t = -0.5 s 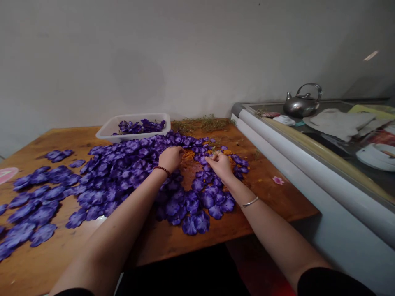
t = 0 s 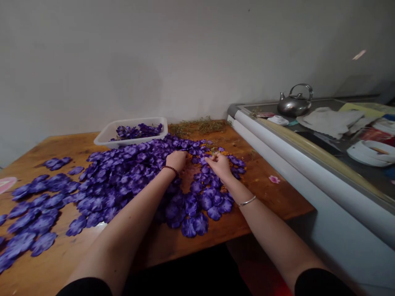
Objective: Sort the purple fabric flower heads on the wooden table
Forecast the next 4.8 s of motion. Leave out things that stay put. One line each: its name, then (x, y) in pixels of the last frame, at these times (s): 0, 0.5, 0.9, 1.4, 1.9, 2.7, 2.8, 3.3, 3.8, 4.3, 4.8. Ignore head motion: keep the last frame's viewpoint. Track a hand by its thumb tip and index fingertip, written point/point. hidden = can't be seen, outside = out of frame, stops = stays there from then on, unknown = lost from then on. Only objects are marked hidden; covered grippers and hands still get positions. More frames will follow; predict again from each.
green plastic flower sprig: (214, 156) (209, 161) (208, 161) (207, 161) (207, 161) (207, 162) (207, 162) (207, 162) (206, 163) (206, 159) (204, 161)
small purple fabric flower head: (204, 160) (197, 164) (196, 165) stops
left hand: (186, 158)/(187, 159) (192, 160)/(189, 161) (194, 162)/(192, 162) (193, 164)/(193, 165) (190, 161)/(190, 162) (190, 164)/(192, 166) (190, 164)/(192, 166) (193, 167)/(191, 168) (192, 167)/(189, 168) (193, 166)/(189, 167) (193, 166)/(187, 164)
right hand: (205, 158)/(213, 161) (198, 162)/(210, 165) (196, 162)/(210, 164) (195, 162)/(209, 165) (195, 161)/(209, 165) (195, 161)/(209, 165) (196, 160)/(209, 165) (195, 162)/(209, 166) (194, 164)/(207, 168) (196, 161)/(207, 162) (195, 165)/(204, 164)

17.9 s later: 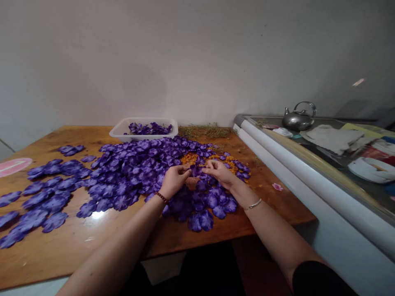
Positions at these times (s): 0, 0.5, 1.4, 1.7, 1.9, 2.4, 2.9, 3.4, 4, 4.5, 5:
green plastic flower sprig: (210, 166) (214, 161) (213, 163) (212, 163) (211, 165) (210, 166) (209, 165) (207, 166) (202, 167) (200, 168) (199, 169)
left hand: (192, 171)/(192, 175) (183, 162)/(184, 164) (199, 164)/(195, 169) (199, 167)/(194, 167) (199, 169)/(191, 168) (195, 172)/(190, 170) (197, 168)/(189, 167) (208, 178)/(197, 163) (195, 164)/(189, 160) (197, 165)/(190, 162) (196, 167)/(195, 165)
right hand: (201, 170)/(214, 170) (205, 163)/(216, 164) (202, 163)/(213, 166) (201, 164)/(212, 167) (200, 166)/(211, 168) (198, 169)/(208, 170) (200, 170)/(208, 166) (201, 167)/(210, 166) (203, 162)/(204, 166) (197, 169)/(198, 176) (197, 171)/(199, 179)

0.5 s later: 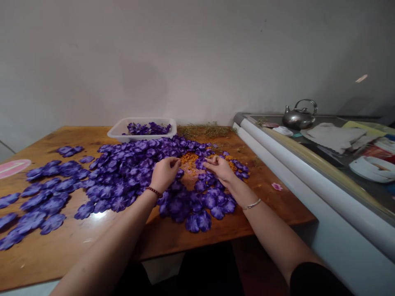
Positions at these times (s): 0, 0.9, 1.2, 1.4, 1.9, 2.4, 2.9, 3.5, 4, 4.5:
green plastic flower sprig: (212, 160) (212, 163) (210, 163) (209, 164) (208, 166) (207, 165) (205, 166) (200, 167) (198, 168) (197, 169)
left hand: (181, 162)/(182, 163) (197, 164)/(193, 169) (197, 167)/(192, 167) (197, 169)/(189, 168) (193, 172)/(188, 170) (195, 168)/(186, 167) (206, 178)/(195, 162) (193, 164)/(186, 160) (195, 165)/(188, 162) (194, 167)/(192, 165)
right hand: (203, 163)/(215, 164) (200, 163)/(211, 166) (199, 164)/(210, 167) (198, 166)/(209, 168) (196, 169)/(206, 170) (198, 170)/(206, 166) (198, 167)/(208, 165) (201, 162)/(202, 166) (195, 169)/(196, 176) (195, 171)/(197, 179)

